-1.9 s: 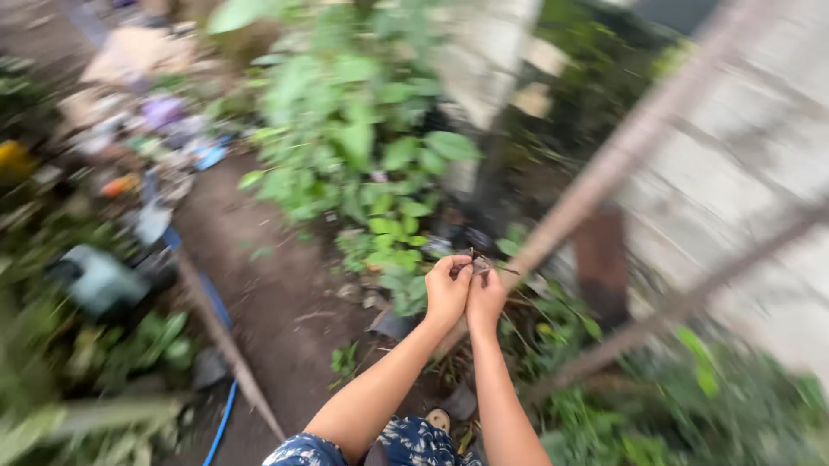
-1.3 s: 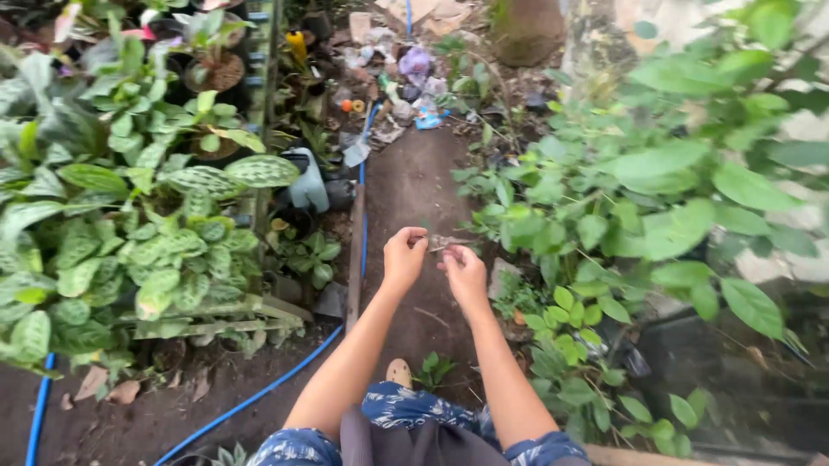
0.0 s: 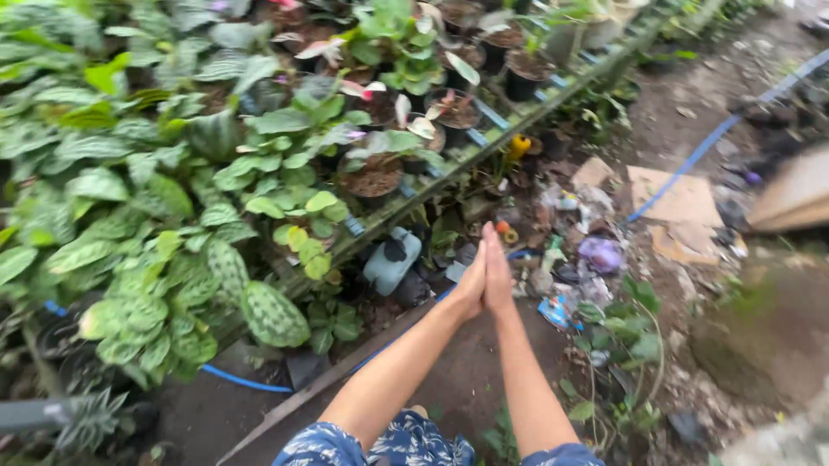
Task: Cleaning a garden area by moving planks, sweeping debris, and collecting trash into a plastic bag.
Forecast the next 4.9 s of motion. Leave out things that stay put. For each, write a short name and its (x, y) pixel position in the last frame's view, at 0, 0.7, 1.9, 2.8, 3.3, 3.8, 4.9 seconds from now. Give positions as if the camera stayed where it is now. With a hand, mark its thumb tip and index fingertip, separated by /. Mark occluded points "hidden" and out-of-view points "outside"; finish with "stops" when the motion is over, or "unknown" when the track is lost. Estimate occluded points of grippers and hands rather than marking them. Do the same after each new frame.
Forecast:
left hand: (489, 250)/(494, 247) (79, 347)/(76, 316) outside outside outside outside outside
right hand: (501, 251)/(498, 230) (100, 379)/(105, 344) outside outside outside outside (14, 211)/(14, 203)

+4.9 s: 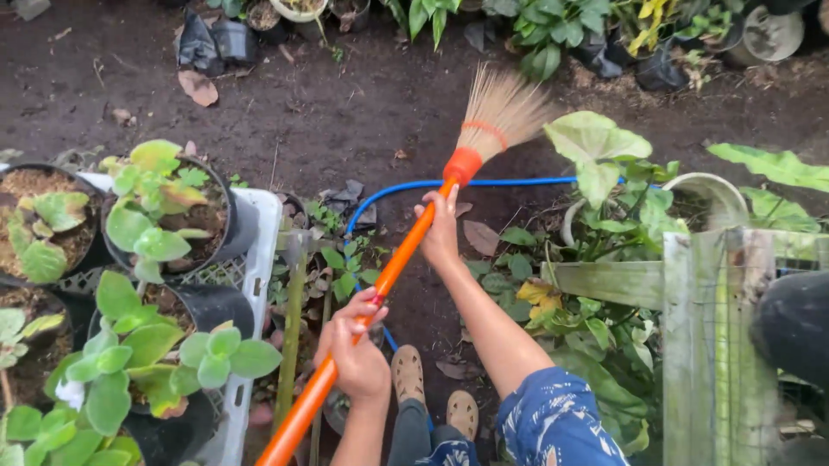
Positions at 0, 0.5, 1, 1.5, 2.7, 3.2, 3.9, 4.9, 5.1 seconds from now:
orange-handled stick broom: (408, 249) (403, 272) (407, 269) (430, 256) (385, 277) (379, 242) (420, 256) (437, 270) (453, 273)
left hand: (335, 322)/(357, 328) (328, 366)/(346, 370) (336, 366)/(349, 351) (378, 330)/(383, 316) (324, 372)/(327, 355) (345, 346)/(353, 337) (360, 332)/(371, 327) (385, 349)/(392, 336) (389, 350)/(396, 336)
right hand: (418, 207)/(426, 196) (417, 273)/(413, 245) (415, 265)/(413, 255) (410, 309)/(401, 288) (365, 322)/(380, 298) (378, 310)/(374, 296) (415, 278)/(422, 266) (426, 291)/(436, 273) (437, 264)/(449, 255)

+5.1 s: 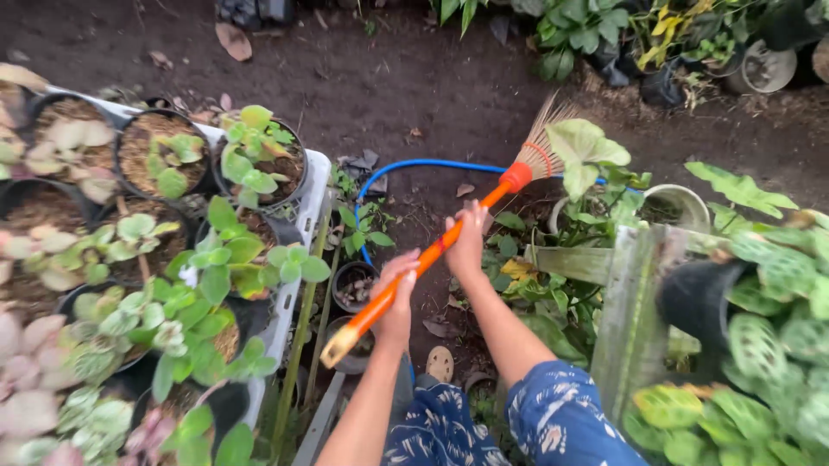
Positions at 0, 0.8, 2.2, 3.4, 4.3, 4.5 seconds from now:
orange-handled stick broom: (464, 223) (411, 452) outside outside outside outside
left hand: (406, 275)/(412, 266) outside outside unknown
right hand: (445, 223)/(456, 216) (368, 376)/(379, 377) outside outside outside outside

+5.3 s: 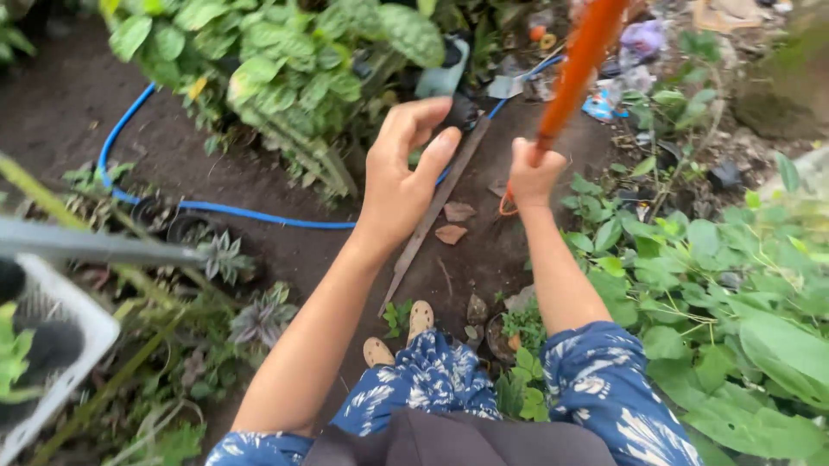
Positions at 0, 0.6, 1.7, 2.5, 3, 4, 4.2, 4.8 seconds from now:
orange-handled stick broom: (547, 136) (590, 197) (466, 209) (472, 223) (483, 238) (547, 294) (573, 274) (601, 224)
tapered wooden plank: (434, 210) (434, 210) (443, 192) (440, 191) (453, 162) (447, 129) (498, 139) (638, 11)
left hand: (449, 135)/(444, 108) (500, 187)/(497, 182) (421, 253)/(423, 243) (413, 242)/(407, 231) (407, 208)/(400, 195) (455, 166)/(464, 169) (495, 159)/(502, 162) (626, 44)/(634, 46)
right hand: (520, 138)/(524, 161) (563, 185)/(554, 202) (471, 182)/(477, 186) (473, 207)/(477, 212) (469, 235)/(464, 248) (559, 271)/(545, 282) (578, 256)/(563, 269) (600, 199)/(616, 207)

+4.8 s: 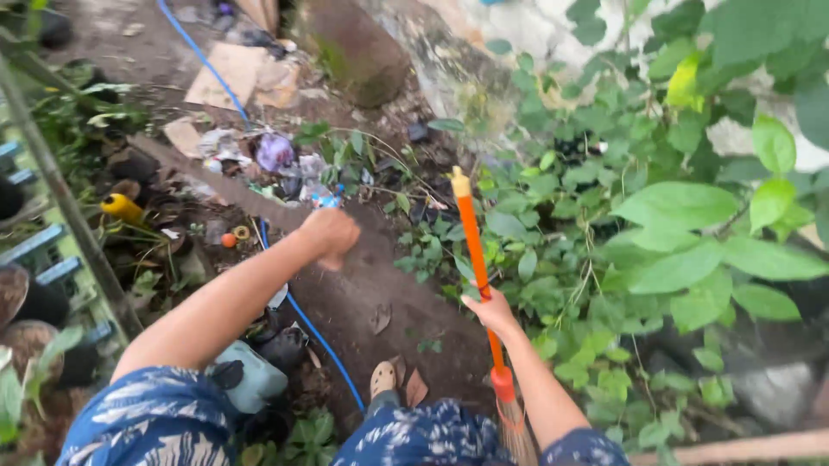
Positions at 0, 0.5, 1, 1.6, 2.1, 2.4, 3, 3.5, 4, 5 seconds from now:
orange-handled stick broom: (487, 304) (472, 292) (558, 379) outside outside outside outside (809, 442) (814, 418) (775, 385)
tapered wooden plank: (291, 220) (380, 163) (459, 205) (573, 389) (701, 457) (781, 434) (795, 345) outside outside (763, 285)
left hand: (329, 256)/(334, 247) (392, 211)/(405, 198) (469, 269)/(476, 256) (524, 373)/(530, 337) (624, 409)/(621, 382) (761, 464)/(771, 411) outside/(828, 336) outside outside (772, 313)/(755, 299)
right hand: (463, 299)/(470, 281) (450, 283)/(460, 276) (549, 349)/(551, 340) outside outside (787, 442)/(811, 448) (796, 458)/(792, 444) (799, 419)/(793, 403) (802, 401)/(797, 382) (768, 373)/(764, 366)

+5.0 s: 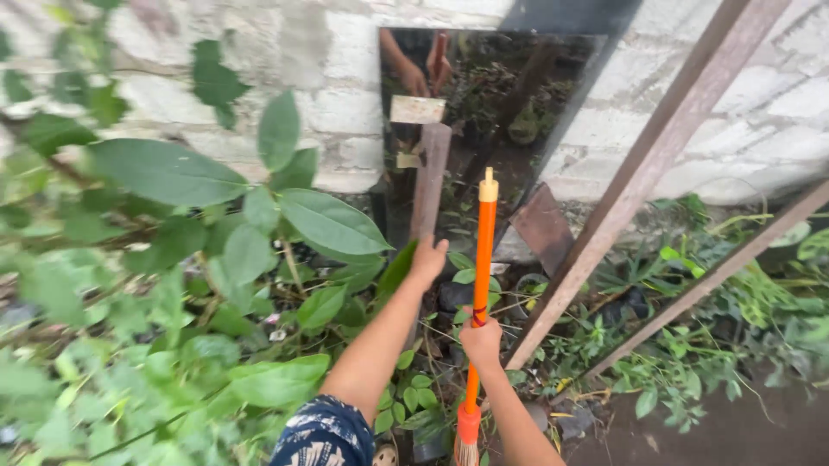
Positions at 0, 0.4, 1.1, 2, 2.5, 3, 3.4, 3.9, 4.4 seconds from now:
orange-handled stick broom: (479, 324) (441, 344) outside outside outside hidden hidden hidden hidden
tapered wooden plank: (425, 214) (401, 212) (401, 212) hidden hidden hidden hidden hidden hidden
left hand: (443, 239)/(429, 231) (403, 282)/(434, 287) outside unknown
right hand: (469, 320)/(464, 310) (431, 351)/(428, 340) outside outside outside outside outside outside outside

